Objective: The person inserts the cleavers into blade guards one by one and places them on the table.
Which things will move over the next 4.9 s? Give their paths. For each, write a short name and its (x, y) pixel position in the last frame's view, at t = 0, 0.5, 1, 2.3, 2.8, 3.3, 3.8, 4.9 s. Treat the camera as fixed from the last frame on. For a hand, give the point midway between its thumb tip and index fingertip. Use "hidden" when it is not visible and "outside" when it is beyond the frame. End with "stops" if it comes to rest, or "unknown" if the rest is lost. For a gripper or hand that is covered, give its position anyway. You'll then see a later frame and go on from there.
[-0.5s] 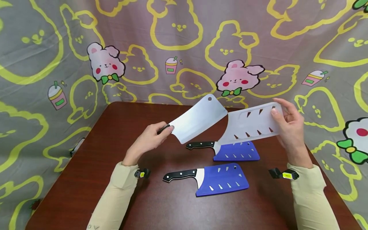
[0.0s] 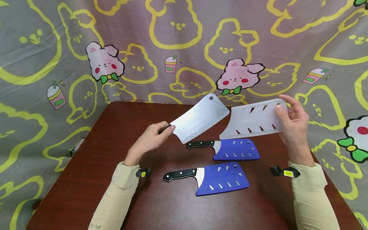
steel cleaver with black handle: (192, 123) (194, 122) (197, 119) (200, 147) (207, 144) (217, 143) (205, 149) hidden
translucent white blade guard: (256, 119) (256, 118) (258, 116) (253, 128) (244, 133) (228, 139) (215, 145) hidden
left hand: (170, 133) (172, 132) (175, 131) (180, 150) (187, 148) (199, 147) (194, 151) unknown
right hand: (278, 102) (279, 101) (283, 99) (270, 107) (262, 111) (245, 118) (227, 124) unknown

